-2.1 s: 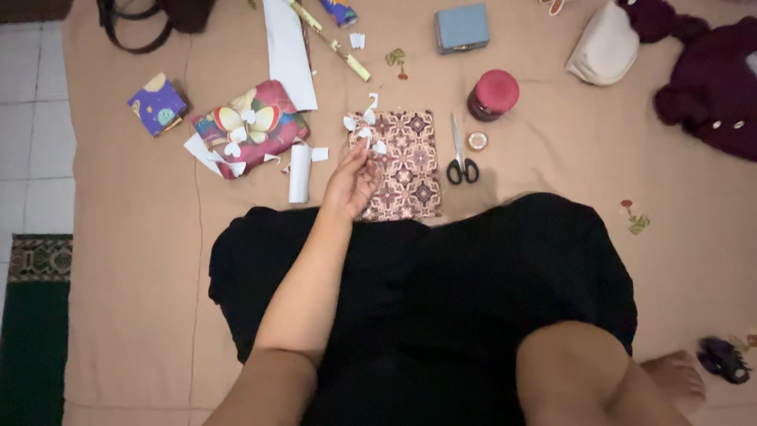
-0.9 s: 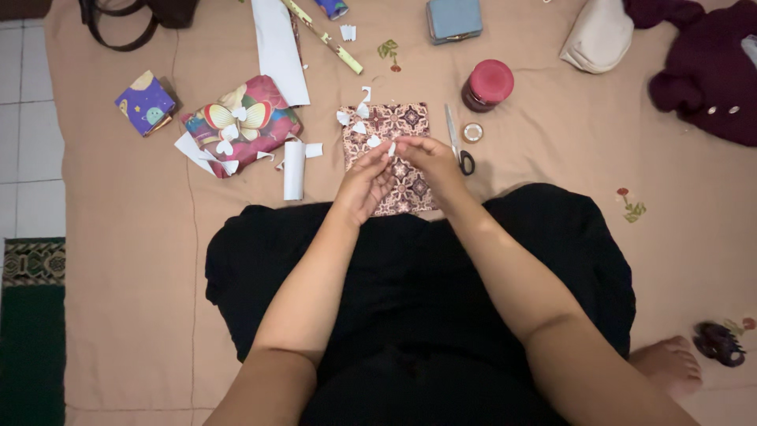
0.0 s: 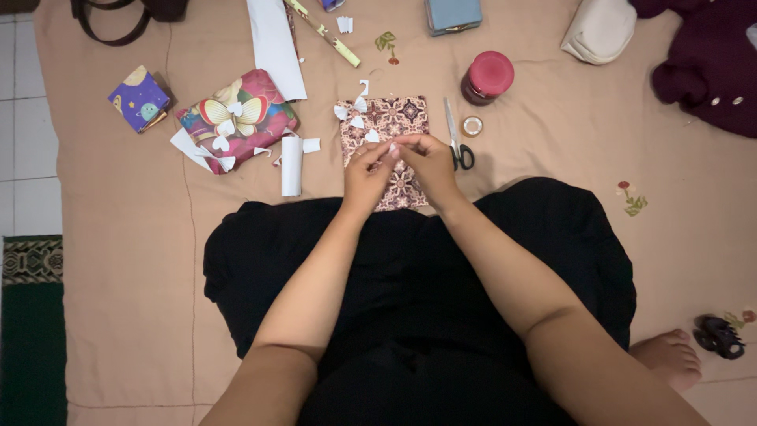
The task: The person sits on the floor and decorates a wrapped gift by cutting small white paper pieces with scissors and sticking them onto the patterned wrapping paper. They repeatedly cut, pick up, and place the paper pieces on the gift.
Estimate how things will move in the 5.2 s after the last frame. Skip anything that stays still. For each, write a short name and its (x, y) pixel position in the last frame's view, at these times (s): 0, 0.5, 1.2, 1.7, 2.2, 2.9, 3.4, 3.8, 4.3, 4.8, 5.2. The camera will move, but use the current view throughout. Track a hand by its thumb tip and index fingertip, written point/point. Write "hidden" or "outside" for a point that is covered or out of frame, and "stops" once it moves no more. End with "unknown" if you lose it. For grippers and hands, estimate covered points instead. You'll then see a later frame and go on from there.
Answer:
small white paper heart: (393, 149) (391, 149) (390, 147) (383, 143) (384, 146) (386, 153) (376, 146) (374, 145) (379, 147) (374, 148) (371, 154)
left hand: (395, 154)/(393, 143) (395, 156)/(392, 144) (386, 157)/(382, 139) (380, 152)/(377, 143) (379, 148)/(380, 148) (376, 154)/(376, 152) (379, 171)/(380, 151) (381, 172)/(376, 149) (379, 173)/(374, 150) (380, 176)/(370, 154) (377, 168)/(369, 161)
right hand: (397, 149)/(395, 141) (396, 149)/(396, 144) (403, 141)/(399, 137) (396, 147)/(393, 139) (389, 151)/(388, 145) (390, 154)/(390, 147) (383, 146)/(386, 138) (383, 143)/(387, 137) (437, 104)/(439, 101) (485, 95)/(487, 90) (487, 92)/(489, 95)

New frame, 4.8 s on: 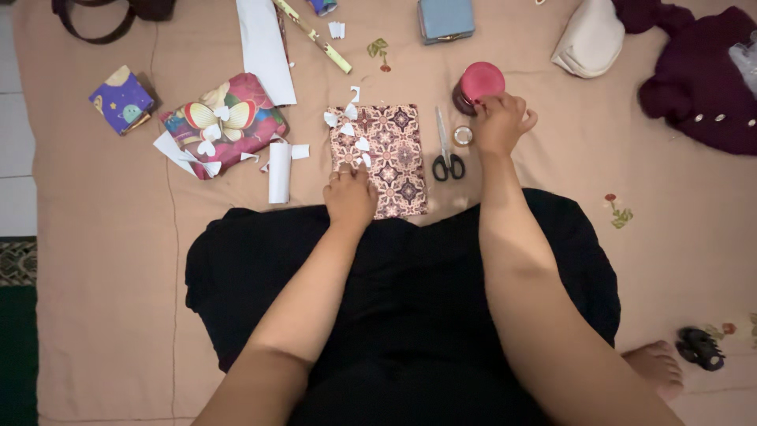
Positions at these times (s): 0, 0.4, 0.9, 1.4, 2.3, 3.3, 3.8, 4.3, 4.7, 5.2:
small white paper heart: (365, 159) (362, 165) (363, 167) (363, 165) (362, 185) (376, 208) (383, 205) (390, 200) (389, 201) (376, 204)
left hand: (371, 187)/(361, 164) (368, 179)/(360, 172) (362, 173)/(355, 172) (377, 179)/(376, 169) (348, 189)/(362, 185) (366, 219)/(372, 202) (384, 234)/(388, 207) (388, 233)/(389, 213) (388, 230)/(389, 210) (373, 214)/(373, 202)
right hand: (478, 106)/(481, 102) (480, 104)/(482, 107) (483, 102)/(482, 102) (471, 84)/(471, 81) (377, 193)/(381, 197) (386, 211)/(391, 207) (397, 196)/(406, 186) (401, 194)/(406, 179) (399, 192)/(404, 180) (397, 192)/(383, 188)

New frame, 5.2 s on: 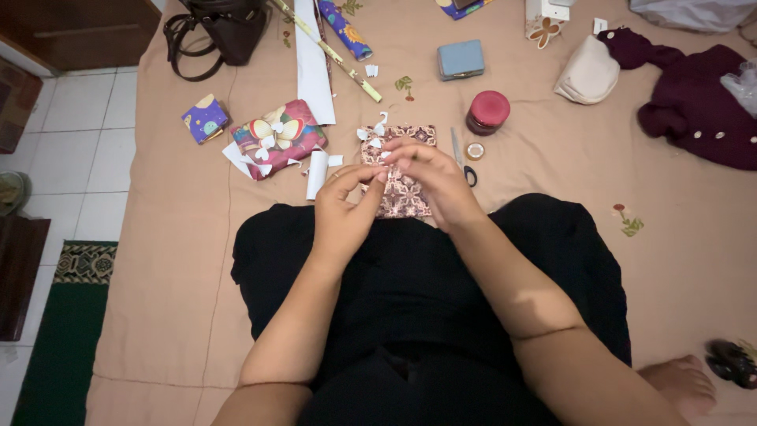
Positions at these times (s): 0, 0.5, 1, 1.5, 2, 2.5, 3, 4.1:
small white paper heart: (386, 172) (384, 171) (389, 187) (391, 181) (397, 188) (397, 189) (394, 187) (407, 188)
left hand: (383, 179)/(384, 170) (383, 177)/(380, 171) (380, 198)/(380, 186) (391, 207)/(388, 186) (395, 211)/(391, 188) (396, 215)/(391, 189) (396, 216)/(391, 189) (400, 220)/(398, 191)
right hand: (403, 164)/(392, 162) (394, 177)/(394, 171) (414, 180)/(416, 177) (409, 179)/(412, 183) (408, 182)/(416, 188) (410, 186)/(416, 188) (413, 183)/(417, 190) (412, 188)/(414, 193)

